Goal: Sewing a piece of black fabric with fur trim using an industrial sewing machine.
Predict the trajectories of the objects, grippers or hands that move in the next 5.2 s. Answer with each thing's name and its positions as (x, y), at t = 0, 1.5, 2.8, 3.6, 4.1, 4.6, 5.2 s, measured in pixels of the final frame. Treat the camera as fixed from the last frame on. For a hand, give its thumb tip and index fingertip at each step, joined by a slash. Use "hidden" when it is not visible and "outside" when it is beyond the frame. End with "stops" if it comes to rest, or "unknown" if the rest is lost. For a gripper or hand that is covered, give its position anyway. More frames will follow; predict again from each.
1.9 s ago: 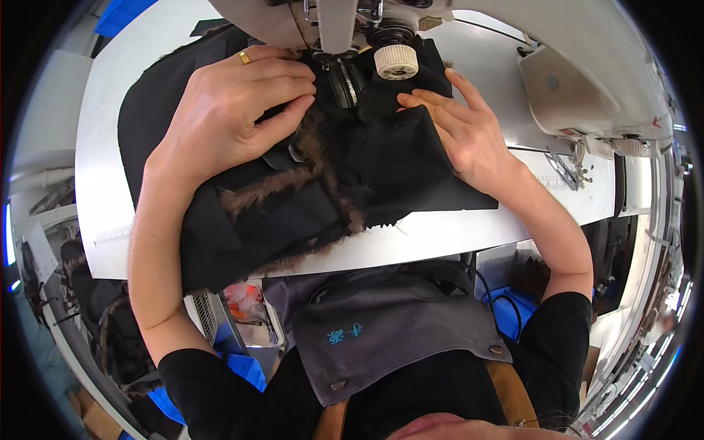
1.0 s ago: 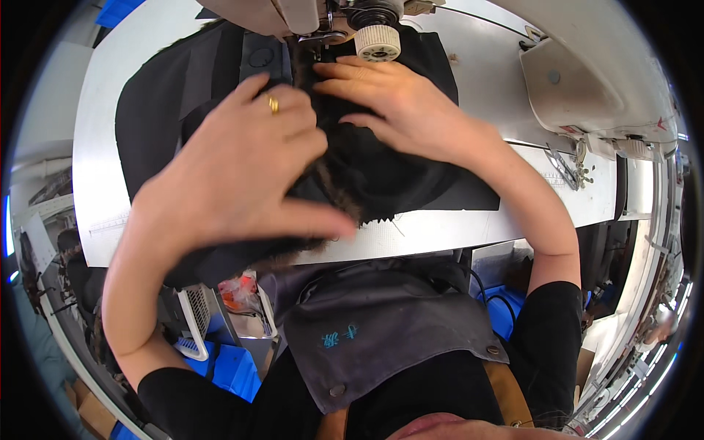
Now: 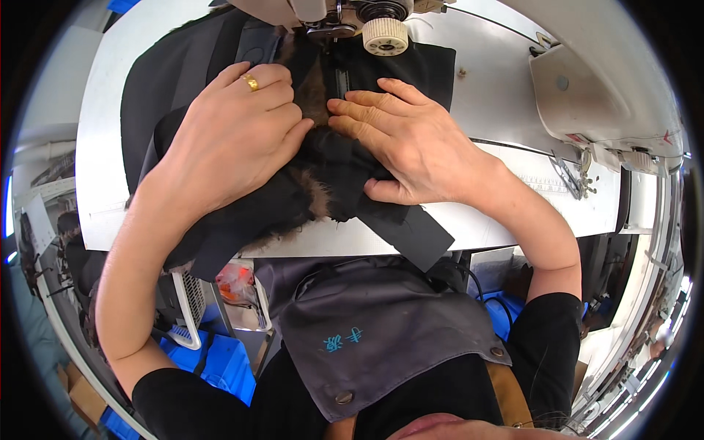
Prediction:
black fabric piece with brown fur trim and zipper: (310, 137) (305, 139) (299, 143) (294, 147) (295, 139) (294, 150) (290, 152)
left hand: (290, 127)/(279, 122) (294, 121)/(309, 87) (284, 113)/(306, 75) (298, 103)/(309, 74) (299, 95)/(306, 74) (293, 116)/(302, 91) (293, 111)/(300, 94)
right hand: (365, 180)/(341, 114) (394, 174)/(383, 148) (348, 120)/(343, 79) (363, 112)/(347, 80) (366, 99)/(352, 70) (359, 105)/(351, 83) (339, 76)/(339, 67)

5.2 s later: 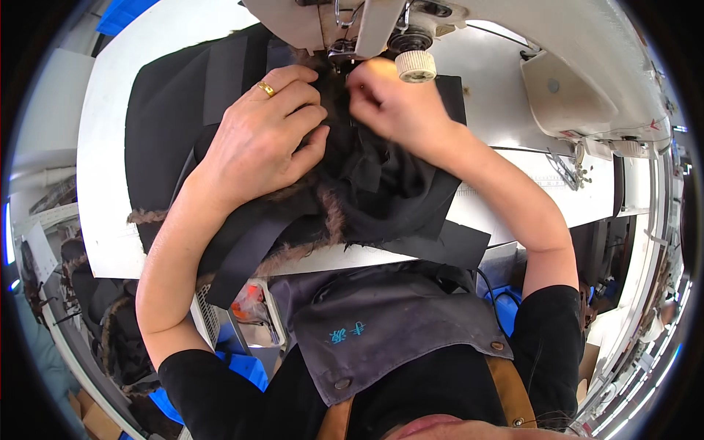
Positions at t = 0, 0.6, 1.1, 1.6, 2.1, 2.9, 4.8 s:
left hand: (313, 127)/(320, 110) (312, 120)/(318, 111) (317, 121)/(316, 113) (314, 125)/(329, 94) (312, 120)/(321, 97) (316, 120)/(329, 88) (332, 106)/(325, 100)
right hand: (353, 92)/(353, 84) (381, 106)/(383, 100) (358, 95)/(363, 93) (358, 107)/(360, 102) (365, 114)/(347, 95) (371, 105)/(359, 88) (363, 105)/(361, 99)

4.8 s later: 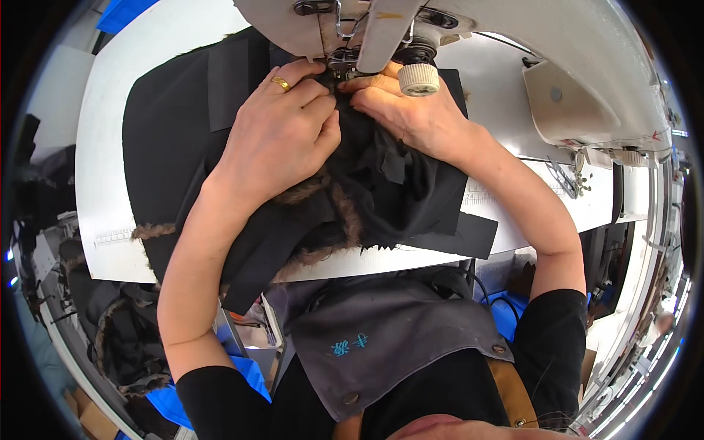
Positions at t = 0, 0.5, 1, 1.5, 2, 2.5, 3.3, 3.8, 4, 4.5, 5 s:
left hand: (331, 113)/(324, 107) (197, 80)/(184, 65) (211, 39)/(201, 40) (213, 47)/(197, 57) (208, 42)/(188, 51) (315, 140)/(314, 121) (320, 117)/(328, 88) (326, 120)/(326, 91) (328, 120)/(327, 91) stops
right hand: (362, 111)/(360, 105) (368, 106)/(371, 104) (371, 104)/(373, 99) (368, 102)/(372, 97) (363, 139)/(347, 112) (368, 147)/(347, 122) (382, 78)/(378, 69) (373, 80)/(376, 76) (375, 55)/(384, 58) (377, 84)/(390, 77) (370, 86)/(362, 72)

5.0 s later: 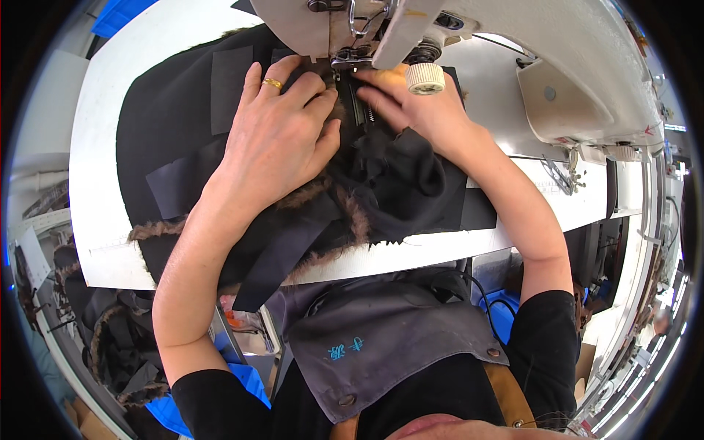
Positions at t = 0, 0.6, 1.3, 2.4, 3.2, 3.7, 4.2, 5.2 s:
black fabric piece with brown fur trim and zipper: (319, 174) (316, 174) (317, 176) (310, 168) (295, 142) (289, 140) (295, 154) (303, 169)
left hand: (331, 122)/(327, 94) (329, 124)/(327, 97) (329, 121)/(326, 98) (326, 117)/(324, 100) outside outside outside outside
right hand: (367, 90)/(360, 75) (362, 85)/(375, 81) (360, 92)/(367, 80) (362, 76)/(362, 67) (370, 81)/(370, 77) (388, 109)/(388, 96) (391, 115)/(392, 105) (527, 411)/(502, 415)

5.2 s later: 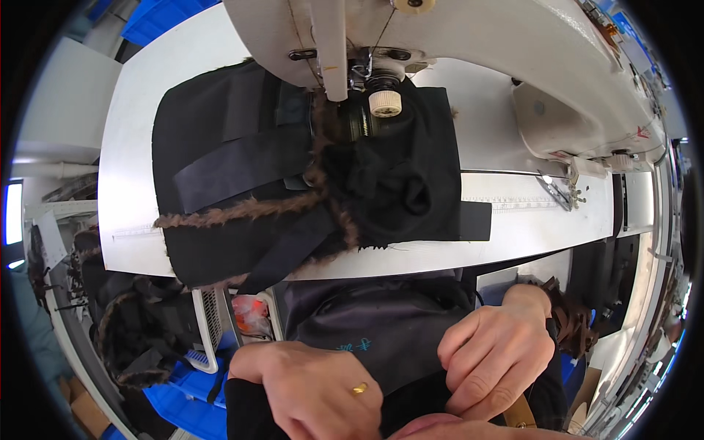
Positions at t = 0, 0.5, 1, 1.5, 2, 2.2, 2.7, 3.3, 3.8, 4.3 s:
black fabric piece with brown fur trim and zipper: (306, 176) (306, 176) (306, 176) (318, 183) (317, 188) (318, 189) (309, 183) (316, 183) stops
left hand: outside outside outside (322, 159)/(338, 137) (323, 161)/(337, 131) (321, 163)/(351, 129) (311, 150)/(327, 122) (313, 144)/(325, 120) (318, 138)/(321, 123) (318, 137)/(323, 121)
right hand: (489, 413)/(467, 416) (490, 436)/(481, 430) (418, 314)/(413, 199) (387, 201)/(374, 181) (375, 197)/(364, 179) (376, 194)/(364, 176) (378, 203)/(375, 179) (371, 146)/(357, 119) (374, 146)/(350, 129) (375, 147)/(356, 128)

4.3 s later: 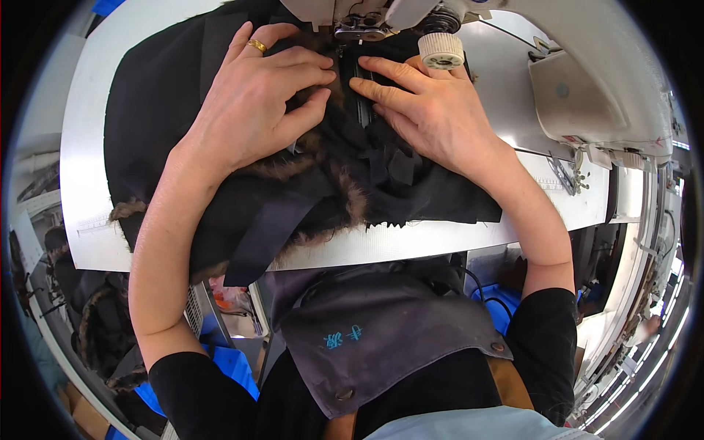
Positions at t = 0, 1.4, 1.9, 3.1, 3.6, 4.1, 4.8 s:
black fabric piece with brown fur trim and zipper: (306, 143) (307, 136) (305, 130) (312, 133) (309, 129) (308, 118) (305, 104)
left hand: (315, 93)/(321, 74) (313, 85)/(321, 69) (315, 79)/(321, 63) (308, 101)/(325, 79) (313, 87)/(315, 80) (315, 79)/(314, 73) (310, 68)/(316, 63)
right hand: (382, 108)/(360, 85) (381, 104)/(354, 84) (380, 96)/(355, 77) (382, 106)/(349, 84) (386, 110)/(354, 85) (383, 98)/(356, 77) (379, 91)/(354, 70)

